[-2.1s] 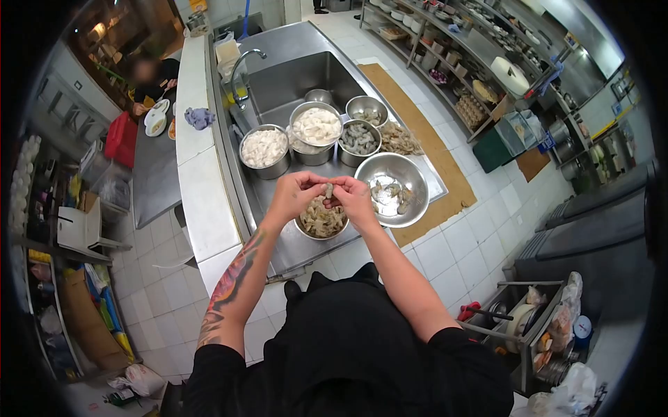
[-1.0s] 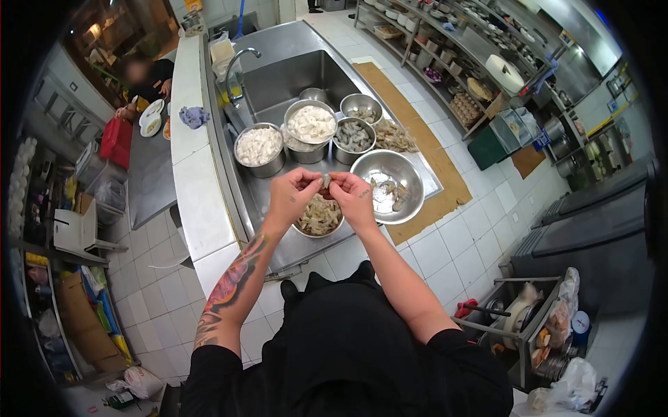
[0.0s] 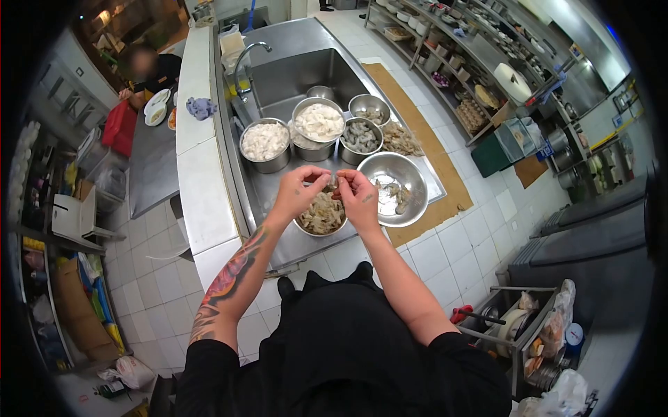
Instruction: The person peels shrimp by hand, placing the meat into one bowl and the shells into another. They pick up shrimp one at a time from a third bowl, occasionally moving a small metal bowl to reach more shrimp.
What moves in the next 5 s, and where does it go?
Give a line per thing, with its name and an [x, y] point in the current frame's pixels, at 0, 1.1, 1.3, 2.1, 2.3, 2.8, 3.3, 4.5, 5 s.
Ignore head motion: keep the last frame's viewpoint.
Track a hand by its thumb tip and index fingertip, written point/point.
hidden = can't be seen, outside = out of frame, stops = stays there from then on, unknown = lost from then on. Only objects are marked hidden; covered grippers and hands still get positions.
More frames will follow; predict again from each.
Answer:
raw grey shrimp: [333, 180] [320, 179] [321, 177] [314, 173] [312, 174] [316, 181] [319, 181] [309, 170] [365, 138]
left hand: [326, 175]/[325, 168] [319, 174]/[319, 173] [320, 173]/[321, 171] [310, 164]/[314, 158] [309, 167]/[309, 163] [314, 175]/[311, 175] [314, 172]/[315, 168] [305, 164]/[306, 160] [320, 186]/[318, 167]
right hand: [342, 176]/[336, 174] [327, 178]/[325, 184] [331, 176]/[328, 182] [330, 197]/[328, 193] [330, 186]/[330, 182] [315, 181]/[316, 176] [331, 180]/[329, 180] [323, 192]/[324, 182] [368, 137]/[367, 134]

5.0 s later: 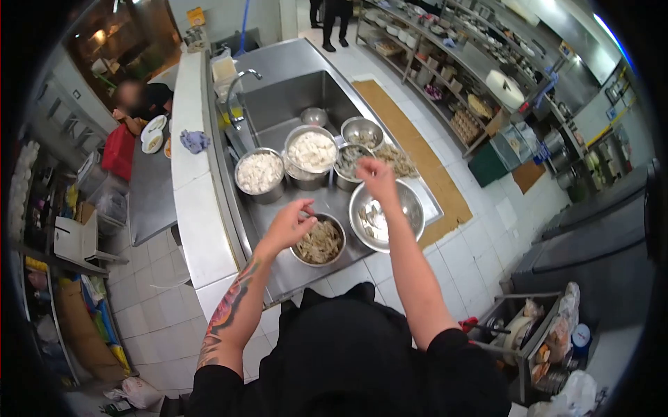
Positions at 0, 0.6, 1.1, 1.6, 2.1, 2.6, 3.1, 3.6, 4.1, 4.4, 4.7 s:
raw grey shrimp: hidden hidden [386, 218] [343, 217] [318, 217] [317, 218] [315, 218] [302, 212] [313, 212] stops
left hand: [314, 219]/[312, 199] [319, 236]/[319, 223] [317, 238]/[319, 224] [324, 229]/[332, 212] [315, 215]/[316, 205] [311, 216]/[313, 210] [313, 216]/[312, 210] [301, 210]/[302, 201] [310, 209]/[308, 206] [310, 207]/[313, 202] [312, 211]/[314, 204]
right hand: [360, 165]/[360, 162] [415, 204]/[415, 204] [387, 217]/[392, 212] [352, 208]/[355, 196] [326, 213]/[333, 200] [315, 218]/[316, 214] [317, 222]/[319, 218] [320, 225]/[320, 218] [315, 211]/[312, 204] [320, 204]/[314, 202] [321, 213]/[319, 205]

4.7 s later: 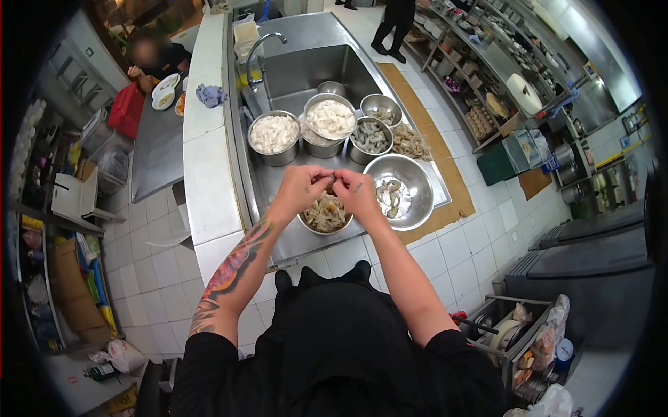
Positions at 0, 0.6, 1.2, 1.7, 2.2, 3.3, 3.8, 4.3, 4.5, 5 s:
raw grey shrimp: hidden hidden hidden hidden hidden hidden [395, 189] [393, 187] [352, 192] [327, 185]
left hand: [328, 175]/[331, 169] [329, 177]/[331, 169] [332, 178]/[332, 170] [323, 178]/[325, 170] [327, 173]/[334, 168] [326, 168]/[326, 156] [323, 164]/[322, 154] [332, 174]/[331, 163] [340, 189]/[345, 174] [323, 186]/[331, 176]
right hand: [335, 179]/[334, 171] [338, 176]/[335, 174] [340, 175]/[337, 172] [341, 177]/[334, 180] [340, 181]/[337, 188] [397, 147]/[399, 143] [405, 191]/[403, 186] [395, 182]/[395, 186] [361, 179]/[355, 183] [331, 181]/[330, 177]

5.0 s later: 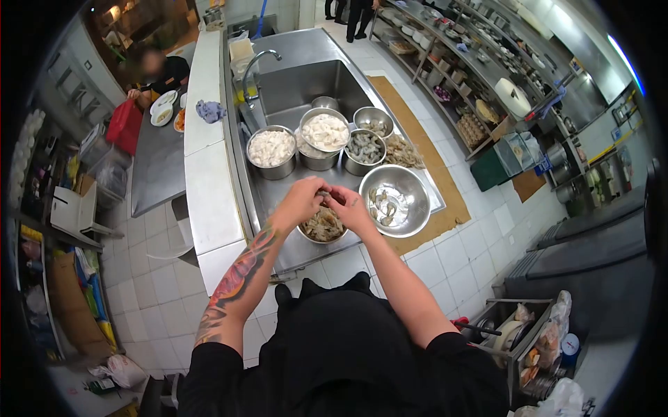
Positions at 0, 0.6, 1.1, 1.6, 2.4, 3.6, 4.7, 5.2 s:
left hand: [321, 195]/[328, 185] [323, 189]/[328, 181] [317, 192]/[319, 185] [317, 187]/[317, 183] [319, 180]/[321, 177] [325, 182]/[324, 179] [322, 186]/[323, 179] [319, 183]/[322, 181]

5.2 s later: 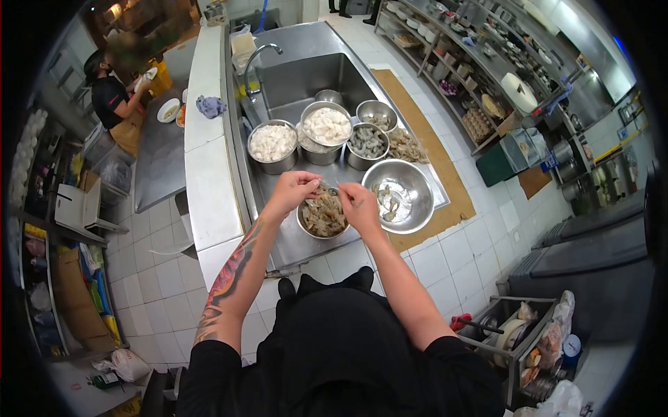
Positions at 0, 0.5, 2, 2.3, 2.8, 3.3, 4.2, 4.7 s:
raw grey shrimp: hidden hidden hidden hidden hidden [385, 205] [329, 187] [317, 190]
left hand: [319, 178]/[323, 176] [317, 183]/[316, 182] [317, 171]/[320, 168] [329, 180]/[330, 173] [328, 199]/[325, 182] [327, 201]/[325, 186] [325, 185]/[327, 177] [314, 190]/[317, 182]
right hand: [341, 189]/[338, 184] [322, 188]/[323, 187] [332, 198]/[334, 188] [336, 175]/[330, 176] [395, 177]/[393, 175] [392, 210]/[390, 209] [327, 189]/[327, 186] [326, 209]/[329, 204]

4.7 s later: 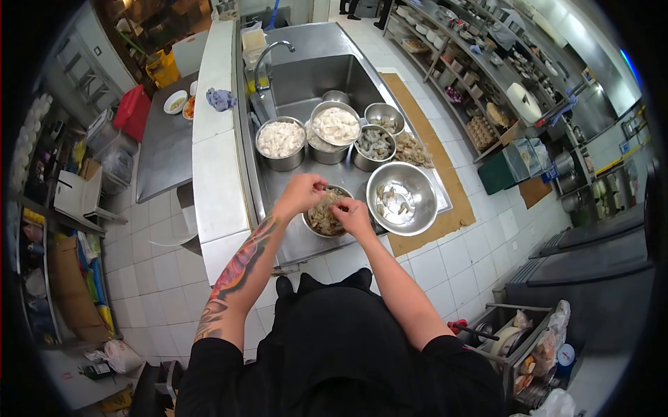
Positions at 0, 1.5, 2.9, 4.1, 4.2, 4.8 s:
raw grey shrimp: [325, 189] [332, 179] [338, 177] [327, 182] [326, 181] hidden
left hand: [322, 189]/[324, 181] [330, 178]/[330, 172] [334, 176]/[336, 171] [326, 179]/[330, 173] [325, 179]/[329, 173] [335, 175]/[333, 164]
right hand: [332, 207]/[335, 203] [333, 182]/[335, 173] [340, 178]/[341, 172] [338, 201]/[339, 197] [340, 196]/[340, 191] [398, 149]/[398, 151]

